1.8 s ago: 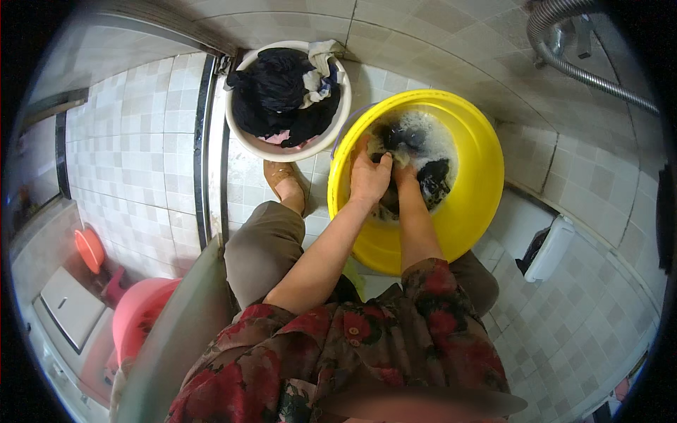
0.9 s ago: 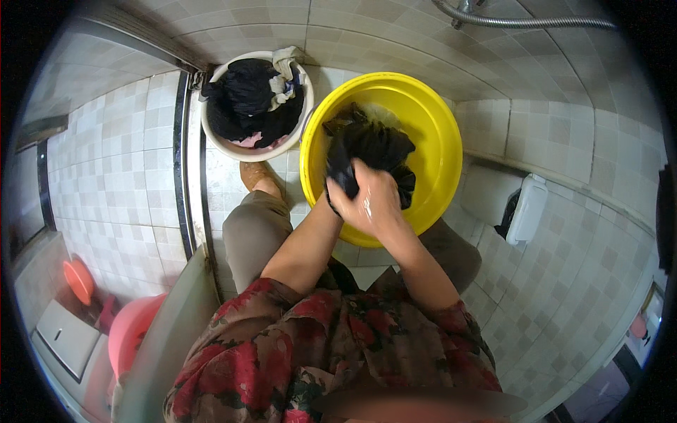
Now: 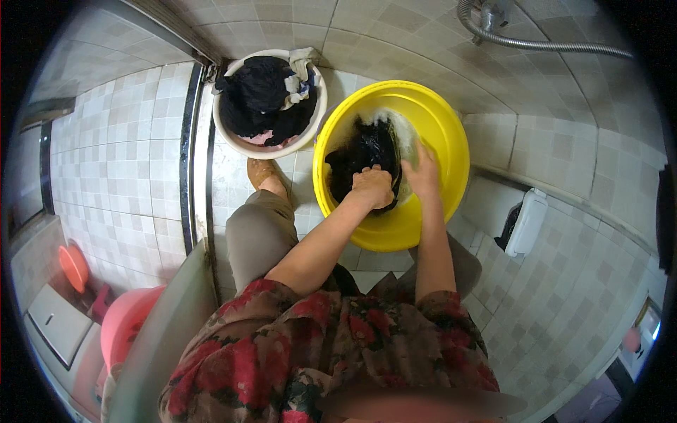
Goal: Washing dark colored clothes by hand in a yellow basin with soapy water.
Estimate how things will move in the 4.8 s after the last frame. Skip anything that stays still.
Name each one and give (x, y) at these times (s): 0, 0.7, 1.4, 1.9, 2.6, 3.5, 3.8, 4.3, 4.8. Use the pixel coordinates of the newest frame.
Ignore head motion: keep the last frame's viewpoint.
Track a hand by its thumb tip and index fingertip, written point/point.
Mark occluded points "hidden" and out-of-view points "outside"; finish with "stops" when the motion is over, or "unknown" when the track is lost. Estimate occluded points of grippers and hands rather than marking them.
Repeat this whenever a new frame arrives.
wet black garment: (364, 161) (374, 160) (392, 163) (409, 155) (426, 156) (416, 172) (409, 173) (424, 166) (369, 136)
left hand: (387, 190)/(382, 182) (373, 143)/(369, 152) (396, 146)/(406, 147) (385, 129)/(388, 127) (418, 132)/(416, 140) (425, 139)/(431, 149) (421, 137)/(423, 142) (442, 138)/(440, 144) (367, 100)/(380, 97)
right hand: (408, 162)/(418, 143) (413, 132)/(407, 136) (425, 144)/(420, 149) (435, 168)/(441, 155) (476, 139)/(471, 135) (435, 132)/(431, 137) (439, 126)/(427, 134) (461, 120)/(448, 122) (412, 206)/(391, 199)

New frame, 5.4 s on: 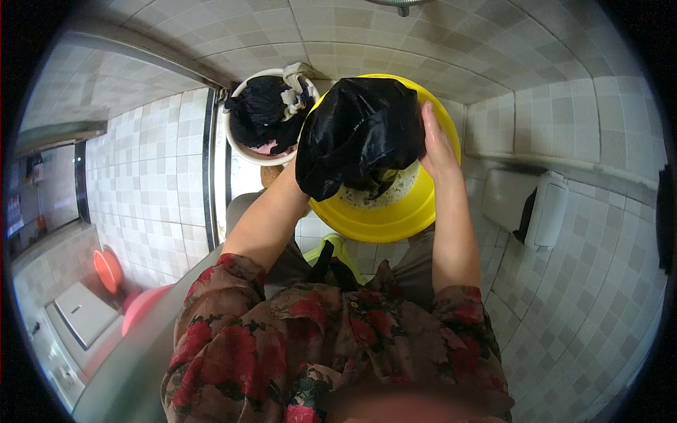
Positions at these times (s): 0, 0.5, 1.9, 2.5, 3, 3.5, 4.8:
wet black garment: (360, 135) (394, 141) (391, 148) (366, 130) (373, 128) (394, 145) (355, 112)
left hand: (324, 101)/(351, 101) (341, 88)/(376, 91) (394, 132)/(404, 134) (354, 94)/(369, 100) (318, 78)/(337, 82) (386, 132)/(399, 135) (336, 83)/(354, 86)
right hand: (424, 104)/(404, 101) (456, 103)/(452, 98) (419, 103)/(417, 104) (399, 113)/(381, 109) (437, 127)/(432, 116) (399, 123)/(407, 123) (380, 145)/(372, 129)

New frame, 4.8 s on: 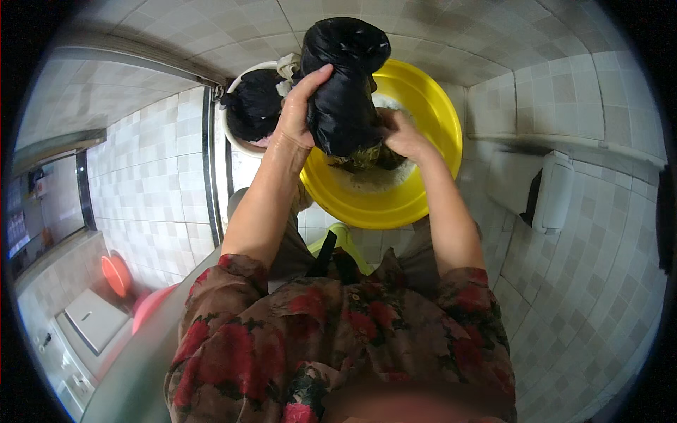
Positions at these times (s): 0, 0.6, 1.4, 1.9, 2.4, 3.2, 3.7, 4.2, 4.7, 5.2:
wet black garment: (346, 97) (382, 122) (386, 156) (364, 142) (366, 153) (365, 139) (381, 137) (406, 163) (374, 137) (348, 132)
left hand: (323, 69)/(343, 71) (358, 91)/(374, 106) (376, 142)/(395, 147) (343, 135)/(335, 145) (346, 131)/(337, 149) (363, 128)/(377, 125) (374, 138)/(388, 137) (360, 114)/(351, 127) (340, 113)/(367, 107) (338, 134)/(352, 128)
right hand: (375, 130)/(366, 115) (412, 109)/(405, 98) (402, 103)/(406, 102) (361, 122)/(375, 90) (368, 115)/(361, 113) (359, 106)/(367, 106) (380, 99)/(391, 103) (383, 139)/(383, 131) (354, 150)/(356, 149) (330, 132)/(345, 137)

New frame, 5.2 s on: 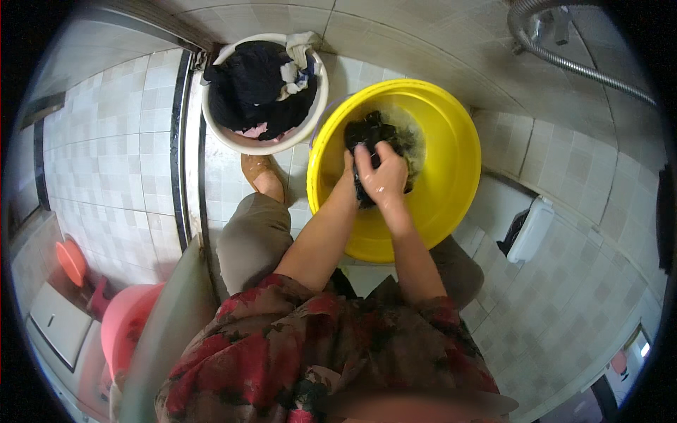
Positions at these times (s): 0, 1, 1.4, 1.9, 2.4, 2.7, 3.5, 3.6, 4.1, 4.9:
wet black garment: (374, 148) (395, 157) (380, 164) (401, 171) (401, 169) (412, 174) (426, 167) (419, 163) (407, 167) (424, 169)
left hand: (359, 144)/(378, 143) (358, 123)/(384, 124) (373, 137)/(393, 139) (415, 147)/(415, 139) (366, 137)/(354, 125) (389, 150)/(392, 161) (410, 143)/(402, 128) (384, 149)/(365, 145) (403, 172)/(410, 169) (386, 134)/(398, 130)
right hand: (360, 148)/(372, 155) (411, 129)/(405, 122) (366, 165)/(377, 162) (433, 171)/(433, 158) (444, 185)/(440, 182) (459, 199)/(449, 184) (462, 182)/(463, 166) (467, 177)/(463, 162) (429, 159)/(437, 159) (468, 186)/(465, 170)

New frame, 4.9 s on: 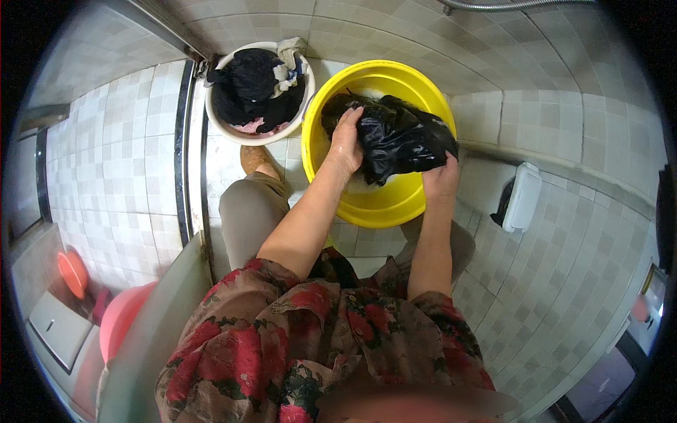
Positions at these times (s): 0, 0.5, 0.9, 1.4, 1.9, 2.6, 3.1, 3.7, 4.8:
wet black garment: (397, 137) (381, 142) (382, 150) (369, 148) (401, 148) (387, 151) (373, 150) (411, 142) (355, 164)
left hand: (357, 109)/(368, 107) (371, 134)/(387, 141) (372, 140)/(387, 142) (358, 112)/(373, 116) (399, 128)/(411, 135) (348, 106)/(378, 113) (364, 131)/(377, 130) (382, 127)/(380, 130) (338, 129)/(362, 138)
right hand: (441, 148)/(435, 135) (395, 121)/(403, 127) (392, 132)/(407, 133) (400, 173)/(398, 172) (436, 127)/(421, 115) (403, 181)/(396, 159) (384, 126)/(396, 117) (457, 122)/(449, 119) (385, 138)/(369, 135)

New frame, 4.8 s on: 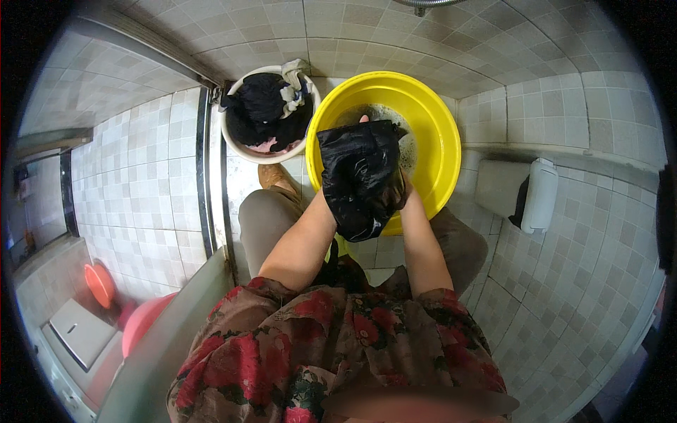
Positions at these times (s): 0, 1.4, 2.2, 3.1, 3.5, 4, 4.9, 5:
wet black garment: (362, 174) (380, 176) (381, 176) (359, 173) (384, 157) (387, 153) (367, 146) (382, 147)
left hand: (340, 142)/(365, 148) (373, 161)/(384, 167) (364, 144)/(342, 138) (345, 141)/(365, 143) (371, 152)/(380, 151) (375, 145)/(355, 151) (360, 147)/(367, 147) (361, 139)/(364, 144)
right hand: (389, 146)/(375, 145) (389, 136)/(392, 145) (360, 151)/(361, 142) (370, 179)/(365, 179) (402, 132)/(409, 137) (386, 148)/(389, 143) (381, 111)/(390, 112) (411, 117)/(414, 116)

